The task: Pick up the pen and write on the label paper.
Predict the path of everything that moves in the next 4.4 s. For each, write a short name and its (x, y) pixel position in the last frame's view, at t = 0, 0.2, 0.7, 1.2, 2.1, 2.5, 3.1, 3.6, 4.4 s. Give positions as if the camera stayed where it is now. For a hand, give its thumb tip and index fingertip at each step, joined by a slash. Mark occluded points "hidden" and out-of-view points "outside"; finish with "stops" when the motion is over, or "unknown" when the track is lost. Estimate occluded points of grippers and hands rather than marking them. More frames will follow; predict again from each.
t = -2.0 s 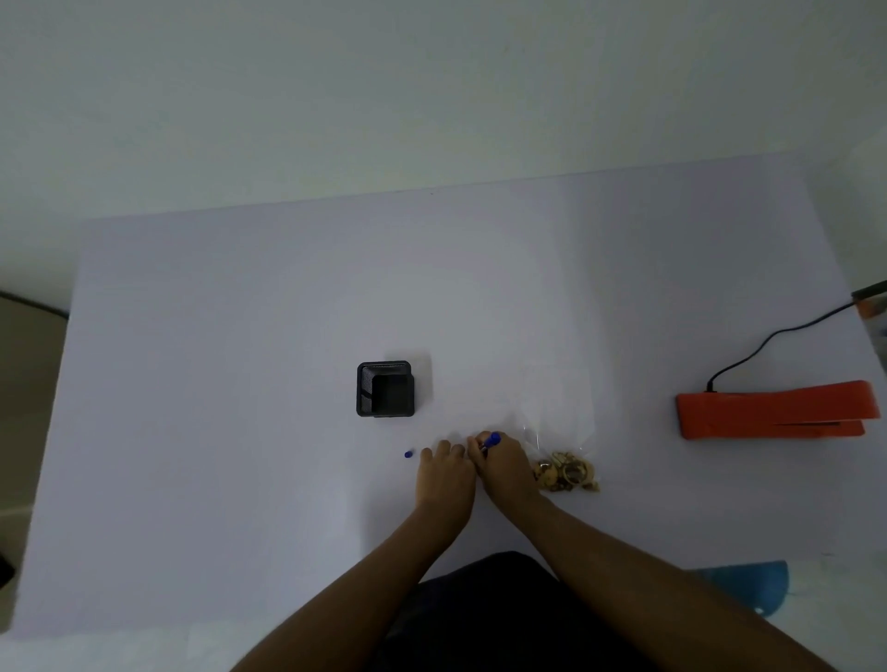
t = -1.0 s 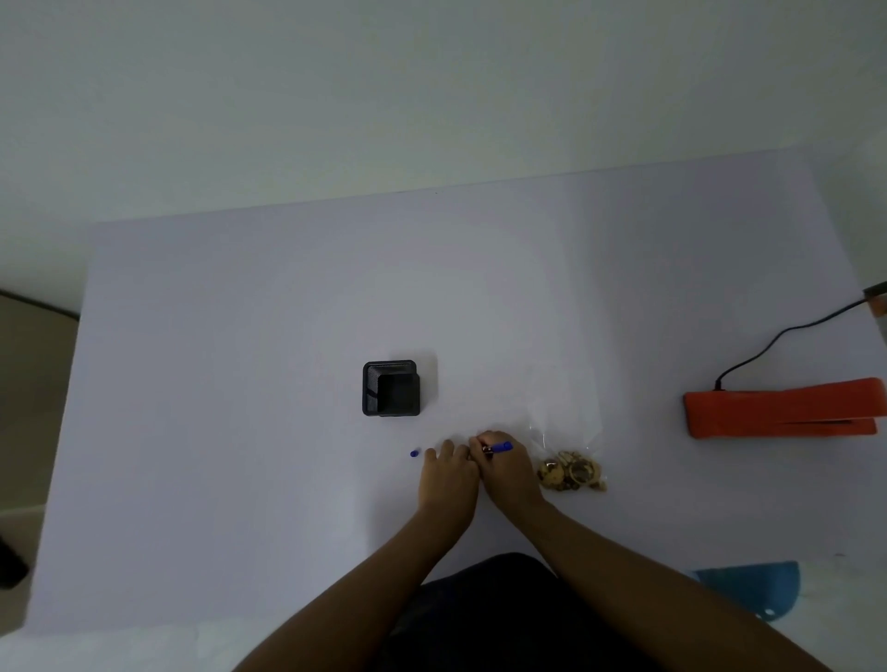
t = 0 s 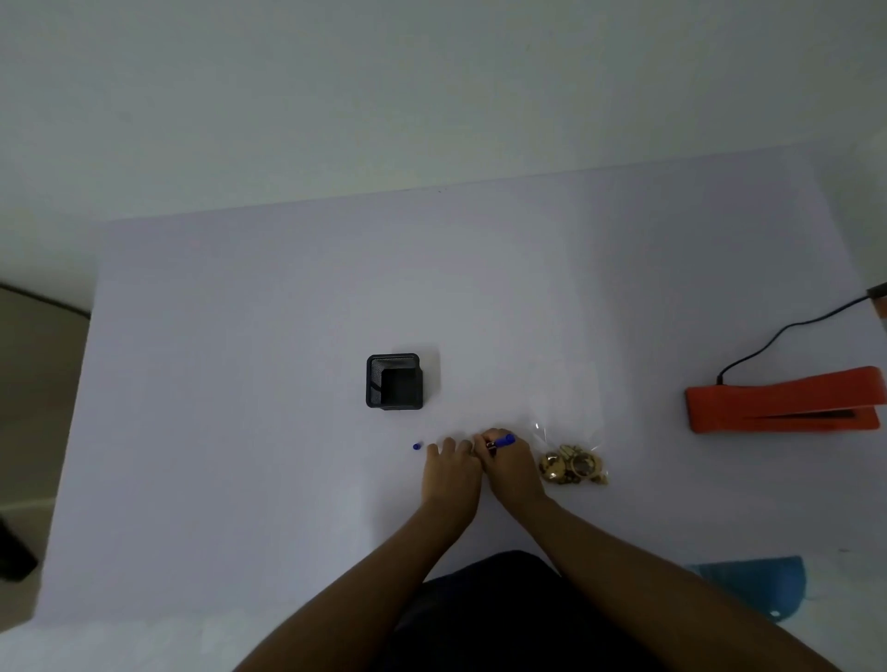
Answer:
blue marker pen: (499, 442) (497, 442) (501, 443) (499, 446) (502, 446) (504, 446) (501, 446) (503, 455) (514, 406)
small blue pen cap: (417, 446) (417, 446) (417, 446) (417, 446) (417, 446) (417, 446) (417, 446) (417, 446) (427, 403)
left hand: (465, 476)/(465, 452) (466, 478)/(464, 453) (467, 484)/(466, 455) (467, 484)/(466, 451) (471, 489)/(466, 458) (475, 488)/(467, 458) (470, 498)/(467, 457) (458, 481)/(462, 456) (412, 399)/(428, 400)
right hand: (479, 437)/(477, 453) (480, 438)/(478, 455) (485, 437)/(484, 456) (479, 443)/(478, 460) (482, 447)/(481, 462) (488, 444)/(493, 462) (477, 440)/(476, 453) (477, 443)/(470, 455) (492, 374)/(462, 398)

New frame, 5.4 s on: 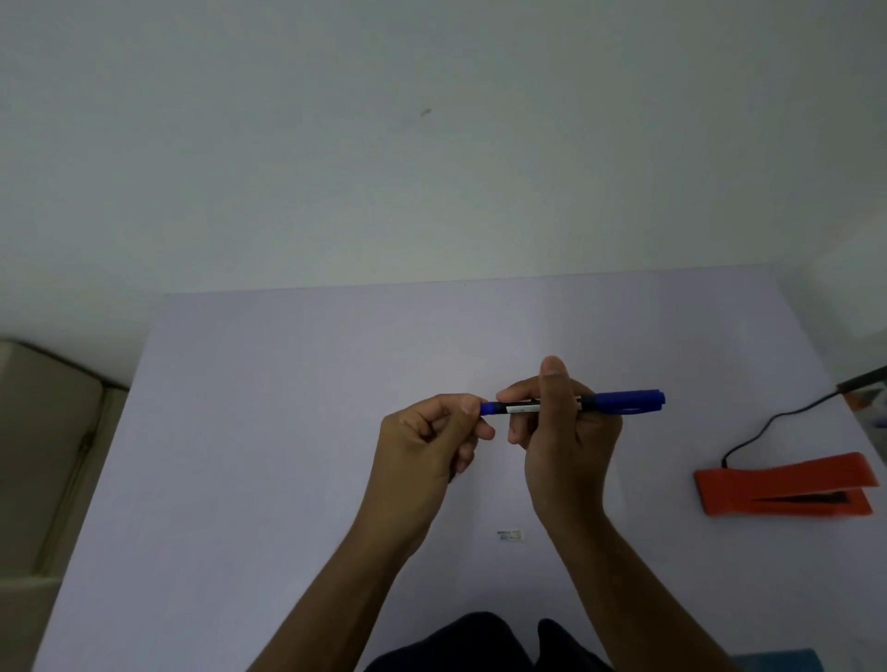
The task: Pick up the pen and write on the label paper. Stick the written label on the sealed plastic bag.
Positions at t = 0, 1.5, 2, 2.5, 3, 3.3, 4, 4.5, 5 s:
blue marker pen: (575, 403) (403, 388) stops
small white label: (510, 535) (510, 535) (510, 535) (522, 538) (534, 541) (541, 543) (544, 544) (564, 500) (597, 483)
left hand: (466, 404)/(489, 409) (408, 383)/(415, 386) (451, 464)/(431, 440) (531, 542)/(514, 533) (515, 533)/(513, 536) (518, 534)/(513, 536) (497, 515)/(499, 526) (554, 505)/(550, 504) (580, 490)/(563, 483)
right hand: (548, 367)/(507, 395) (440, 406)/(440, 404) (512, 468)/(507, 460) (554, 558)/(546, 545) (542, 549)/(539, 541) (542, 549)/(533, 534) (532, 539)/(527, 532) (564, 500)/(547, 505) (600, 487)/(595, 498)

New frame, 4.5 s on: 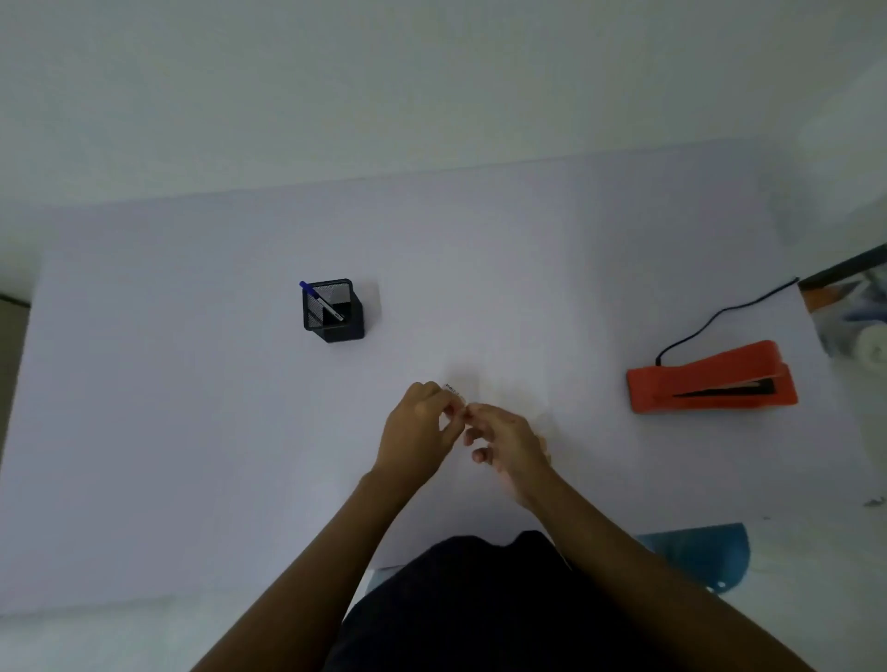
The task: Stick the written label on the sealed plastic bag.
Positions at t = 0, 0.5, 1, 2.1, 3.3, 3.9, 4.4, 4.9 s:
small white label: (459, 406) (504, 389) (511, 391) (517, 385) (516, 384) (519, 385) (514, 388) (497, 332)
clear plastic bag of gold pieces: (520, 430) (520, 430) (520, 430) (520, 430) (520, 430) (520, 430) (520, 430) (503, 367)
left hand: (461, 411)/(457, 410) (496, 394)/(482, 389) (501, 393)/(501, 399) (507, 386)/(503, 398) (508, 379)/(489, 389) (518, 379)/(489, 390) (488, 404)/(476, 410) (486, 372)/(468, 372)
right hand: (472, 406)/(456, 411) (518, 391)/(511, 402) (520, 395)/(521, 403) (516, 384)/(527, 397) (515, 376)/(538, 396) (518, 376)/(538, 391) (556, 394)/(561, 406) (525, 372)/(523, 372)

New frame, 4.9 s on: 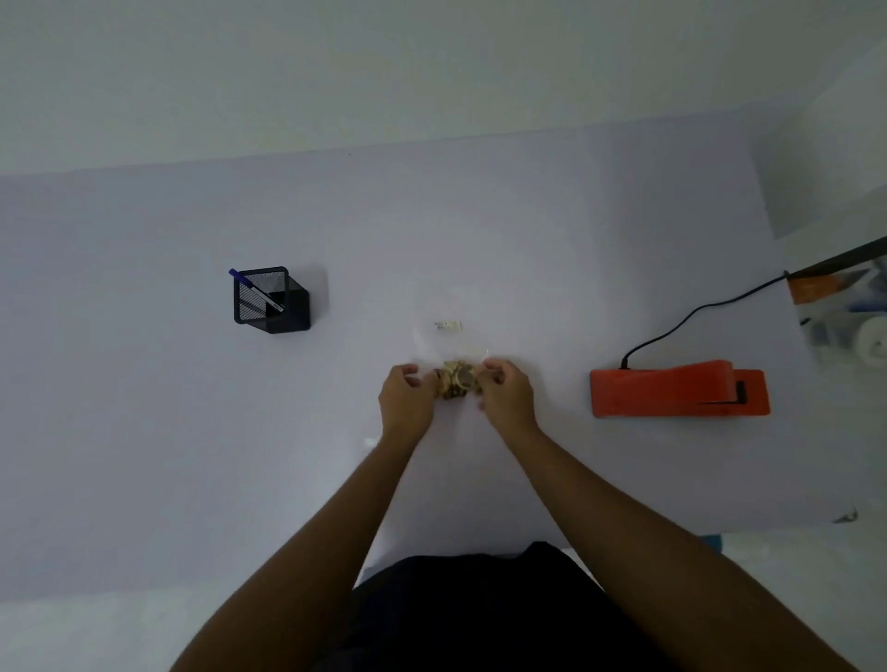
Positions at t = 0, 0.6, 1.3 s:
small white label: (448, 327) (436, 263) (452, 264)
clear plastic bag of gold pieces: (455, 364) (445, 299) (457, 303)
left hand: (434, 372)/(417, 369) (439, 322)/(427, 313) (631, 377)/(603, 373)
right hand: (479, 370)/(479, 370) (471, 322)/(481, 309) (702, 454)/(718, 442)

